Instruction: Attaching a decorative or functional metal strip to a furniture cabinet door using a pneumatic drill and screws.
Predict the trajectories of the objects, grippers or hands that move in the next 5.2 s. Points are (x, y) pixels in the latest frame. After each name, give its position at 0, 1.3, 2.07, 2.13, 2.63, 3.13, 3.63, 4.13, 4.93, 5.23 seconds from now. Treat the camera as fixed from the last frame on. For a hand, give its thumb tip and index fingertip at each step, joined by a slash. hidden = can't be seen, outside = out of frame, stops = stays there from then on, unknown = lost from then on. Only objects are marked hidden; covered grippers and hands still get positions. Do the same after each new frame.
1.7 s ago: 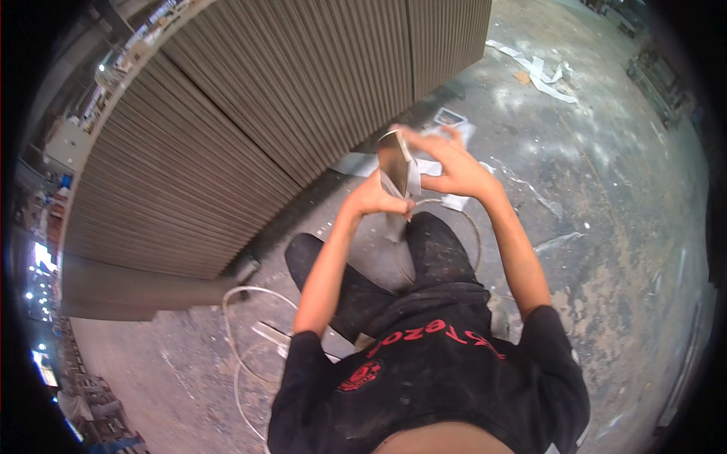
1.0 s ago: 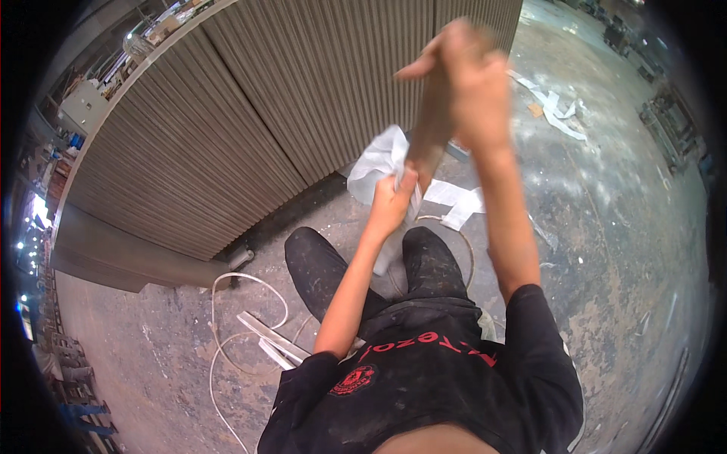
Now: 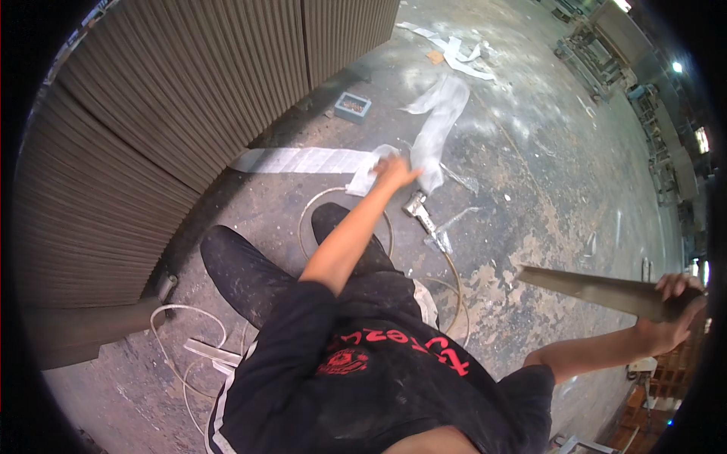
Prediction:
long brass metal strip: (608, 293) (248, 197) (312, 81) (320, 74) (352, 8) (433, 2) (463, 71) (464, 149) (572, 218) (503, 209)
white foam wrapping sleeve: (437, 125) (409, 154) stops
fluted gray cabinet door: (346, 32) outside (448, 11) (453, 11) (445, 4) outside stops
left hand: (395, 168)/(374, 155) (247, 229)/(231, 225) (294, 109)/(295, 100) (302, 100)/(305, 93) (337, 25)/(362, 33) (395, 11)/(411, 27) (394, 96)/(394, 92) (386, 199)/(380, 185) (249, 196)/(244, 191) (260, 274)/(237, 261)
right hand: (700, 285)/(689, 262) outside outside outside outside outside (528, 65)/(514, 64) (602, 100)/(582, 76) (569, 234)/(549, 233) (513, 234)/(504, 248)

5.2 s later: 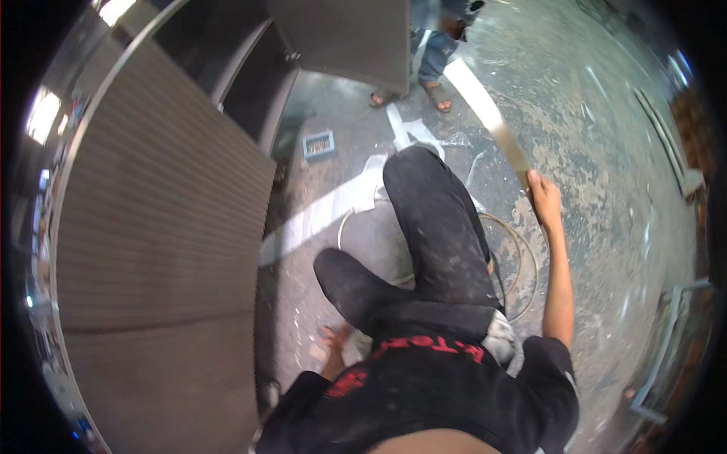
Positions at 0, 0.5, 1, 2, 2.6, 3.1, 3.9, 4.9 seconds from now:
long brass metal strip: (517, 157) (503, 200) (507, 165) (461, 146) (443, 140) (446, 139) (437, 132) (437, 132)
left hand: (344, 323)/(317, 324) (352, 324)/(319, 326) (353, 326)/(320, 323) (343, 333)/(319, 330) (322, 216)/(324, 218) (324, 154)/(320, 153) (314, 145)/(314, 148) (300, 147)/(301, 147)
right hand: (537, 173)/(535, 188) (510, 204)/(517, 222) (531, 236)/(534, 254) (471, 146)/(481, 157) (450, 136)/(456, 138) (453, 140)/(457, 137) (452, 195)/(433, 182) (448, 183)/(433, 177)

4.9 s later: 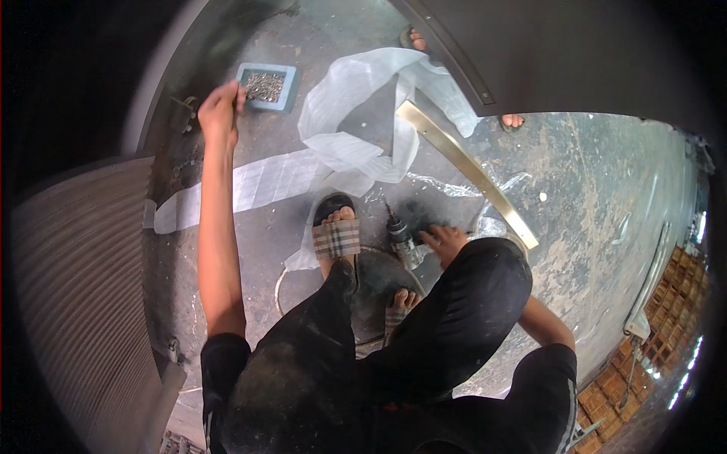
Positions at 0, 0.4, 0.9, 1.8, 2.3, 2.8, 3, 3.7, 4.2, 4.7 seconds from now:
long brass metal strip: (474, 173) (474, 173) (474, 173) (474, 173) (474, 173) (479, 172) (481, 175) (522, 201) (586, 281) (665, 326)
worn silver pneumatic drill: (401, 238) (421, 235) (600, 293) (614, 303) (617, 300) (640, 296) (645, 294) (677, 333) hidden hidden
small silver screw: hidden hidden hidden hidden (663, 150) (670, 174) (672, 172) hidden hidden hidden
left hand: (233, 88)/(236, 86) (260, 160)/(268, 154) unknown
right hand: (437, 243)/(424, 224) (436, 257)/(431, 232) (559, 311)/(577, 286) (578, 303)/(605, 285) (590, 288)/(604, 271) (622, 281)/(625, 267) (628, 276)/(631, 261) (658, 326)/(668, 301) (655, 381)/(668, 359) (655, 406)/(671, 384)

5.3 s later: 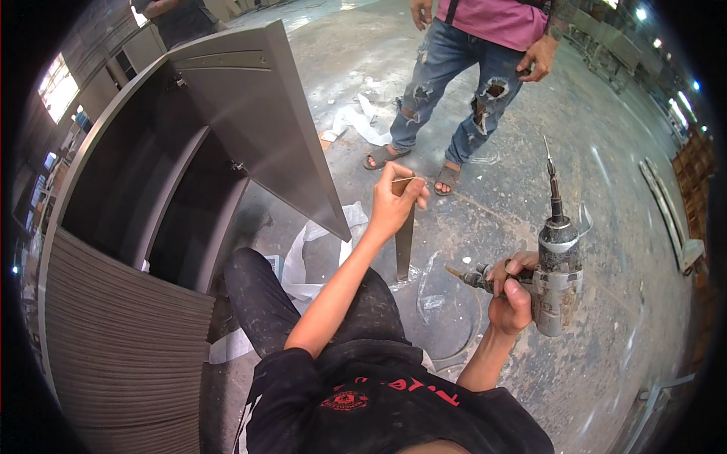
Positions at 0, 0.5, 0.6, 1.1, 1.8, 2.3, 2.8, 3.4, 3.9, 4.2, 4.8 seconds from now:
long brass metal strip: (404, 233) (414, 225) (405, 226) (357, 142) (322, 134) (306, 145) (323, 155) (294, 219) (243, 323) (240, 309) (260, 305)
fluted gray cabinet door: (264, 125) (264, 125) (264, 125) (264, 125) (264, 125) (245, 131) (247, 134) (230, 157) (205, 170) (206, 168) (213, 171)
worn silver pneumatic drill: (558, 276) (550, 279) (551, 274) (558, 251) (512, 215) (486, 188) (487, 167) (473, 176) (484, 181) (474, 181) (472, 193)
small silver screw: (546, 145) (536, 159) (535, 150) (540, 116) (468, 93) (436, 81) (432, 54) (401, 56) (404, 59) (383, 65) (366, 70)
left hand: (419, 179)/(414, 181) (428, 229)/(416, 216) (423, 223)/(402, 206) (389, 114)/(325, 75) (346, 70)/(291, 55) (316, 75)/(244, 36) (333, 78)/(268, 39) (287, 127)/(200, 91) (237, 196)/(131, 194) (239, 191)/(129, 181) (259, 186)/(151, 177)
right hand: (512, 285)/(521, 262) (509, 287)/(518, 267) (509, 285)/(518, 263) (511, 264)/(523, 237) (471, 238)/(474, 214) (449, 217)/(453, 191) (448, 192)/(452, 170) (434, 206)/(434, 181) (445, 219)/(445, 190) (438, 221)/(439, 189) (433, 235)/(429, 199)

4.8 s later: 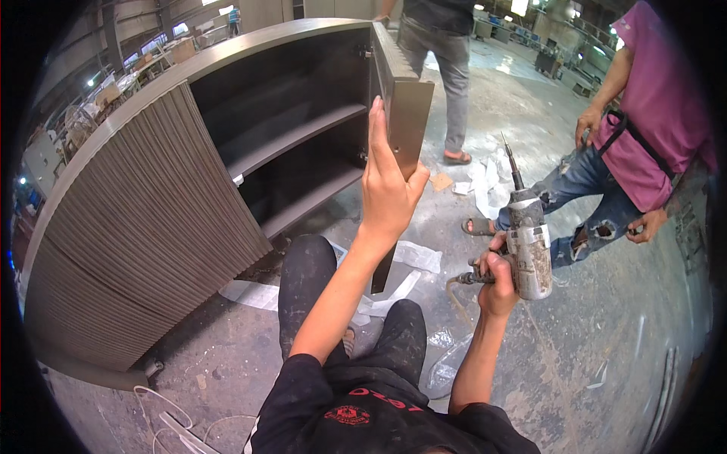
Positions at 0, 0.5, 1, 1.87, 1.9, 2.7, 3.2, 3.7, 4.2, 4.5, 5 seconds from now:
long brass metal strip: (396, 199) (405, 191) (404, 189) (398, 194) (398, 193) (400, 189) (404, 191) (405, 190) (405, 189) (407, 192) (411, 194)
worn silver pneumatic drill: (529, 244) (530, 249) (529, 254) (463, 288) (460, 288) (433, 274) (435, 273) (437, 273) (436, 271) (438, 273) (443, 275)
small silver screw: (503, 137) (501, 132) (498, 135) (421, 154) (417, 155) (399, 149) (405, 150) (407, 151) (405, 151) (408, 153) (413, 156)
left hand: (417, 160)/(377, 108) (427, 150)/(388, 95) (426, 148)/(387, 94) (416, 162)/(376, 111) (417, 162)/(375, 110) (419, 162)/(377, 109) (421, 162)/(381, 109) (424, 163)/(385, 110) (423, 162)/(383, 109) (426, 165)/(386, 111) (430, 167)/(390, 112)
right hand: (492, 258)/(502, 235) (492, 260)/(493, 244) (487, 267)/(493, 248) (427, 304)/(446, 282) (425, 302)/(444, 281) (406, 294)/(430, 266) (413, 292)/(432, 269) (415, 291)/(433, 271) (413, 290)/(431, 270) (417, 290)/(434, 272) (422, 292)/(440, 275)

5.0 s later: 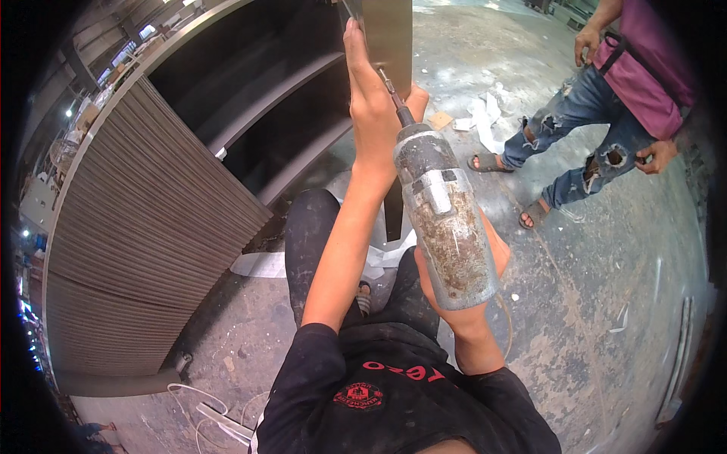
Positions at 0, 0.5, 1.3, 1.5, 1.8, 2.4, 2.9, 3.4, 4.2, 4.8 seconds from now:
long brass metal strip: (392, 123) (390, 122) (387, 120) (387, 120) (386, 118) (384, 119) (383, 117) (383, 117) (373, 121) (373, 115)
worn silver pneumatic drill: (443, 216) (440, 216) (434, 214) (436, 214) (433, 210) (430, 207) (432, 206) (434, 201) (438, 190) (439, 185)
small silver screw: (382, 73) (378, 74) (374, 71) (376, 71) (373, 70) (370, 70) (369, 67) (361, 67) (345, 67) (346, 60)
left hand: (411, 90)/(348, 33) (408, 90)/(346, 36) (410, 89)/(342, 32) (409, 89)/(342, 32) (408, 88)/(341, 32) (403, 87)/(340, 33) (405, 87)/(338, 33) (403, 87)/(337, 33) (395, 77)/(325, 20) (402, 75)/(328, 21)
right hand: (420, 239)/(440, 216) (417, 238)/(436, 216) (409, 236)/(433, 218) (412, 236)/(436, 218) (408, 231)/(435, 218) stops

